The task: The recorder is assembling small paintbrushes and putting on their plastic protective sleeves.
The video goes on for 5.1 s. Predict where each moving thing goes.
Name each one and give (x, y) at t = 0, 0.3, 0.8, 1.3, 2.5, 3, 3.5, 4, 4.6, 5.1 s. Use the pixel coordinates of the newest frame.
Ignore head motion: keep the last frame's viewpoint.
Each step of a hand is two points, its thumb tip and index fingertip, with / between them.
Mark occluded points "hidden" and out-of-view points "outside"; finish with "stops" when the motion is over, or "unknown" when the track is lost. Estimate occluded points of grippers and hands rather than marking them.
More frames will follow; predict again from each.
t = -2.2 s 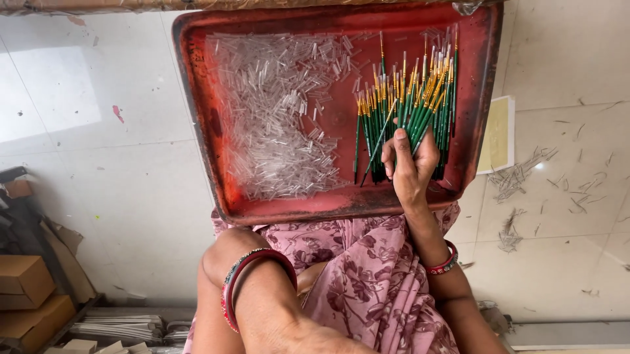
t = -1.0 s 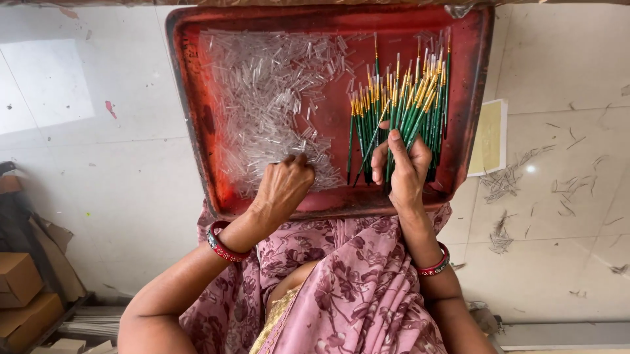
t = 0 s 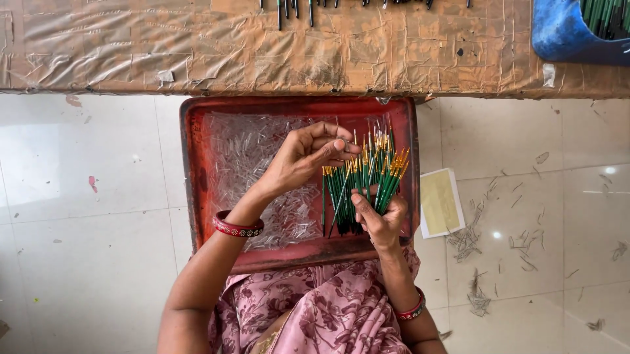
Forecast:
bunch of green paintbrushes: (389, 183) (382, 178) (385, 177) (385, 181) (377, 175) (384, 162) (360, 168) (362, 171) (357, 171) (371, 169)
clear plastic brush sleeve: (349, 146) (349, 148) (352, 147) (353, 150) (350, 159) hidden hidden hidden hidden hidden
left hand: (338, 142)/(349, 138) (345, 150)/(349, 144) (344, 151)/(349, 145) (345, 144)/(352, 142) (344, 152)/(350, 152) (330, 178)/(313, 177) (339, 182)/(327, 176) (270, 180)/(286, 178) (244, 186)/(259, 174) (285, 150)/(292, 142)
right hand: (358, 195)/(360, 197) (358, 188)/(356, 187) (367, 184)/(356, 183) (360, 190)/(353, 188) (356, 191)/(350, 191) (372, 171)/(370, 166) (353, 180)/(353, 176) (355, 178)/(357, 179) (346, 181)/(346, 181) (364, 174)/(352, 171)

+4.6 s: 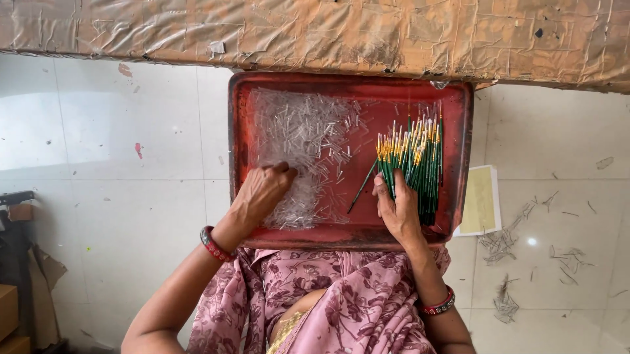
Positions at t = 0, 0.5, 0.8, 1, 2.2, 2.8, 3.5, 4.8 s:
bunch of green paintbrushes: (390, 171) (406, 171) (414, 171) (417, 175) (419, 170) (416, 180) (406, 163) (405, 170)
clear plastic brush sleeve: hidden hidden hidden (365, 146) (382, 145) (386, 136) (375, 142) (384, 138)
left hand: (275, 176)/(291, 165) (321, 144)/(329, 136) (339, 142)/(343, 130) (358, 149)/(367, 136) (370, 144)/(378, 138) (373, 131)/(386, 129) (365, 149)/(367, 139) (374, 142)/(375, 135)
right hand: (378, 180)/(377, 181) (399, 175)/(385, 170) (394, 179)/(389, 180) (398, 179)/(390, 180) (402, 176)/(391, 167) (391, 185)/(381, 185) (398, 171)/(387, 163) (392, 178)/(383, 174)

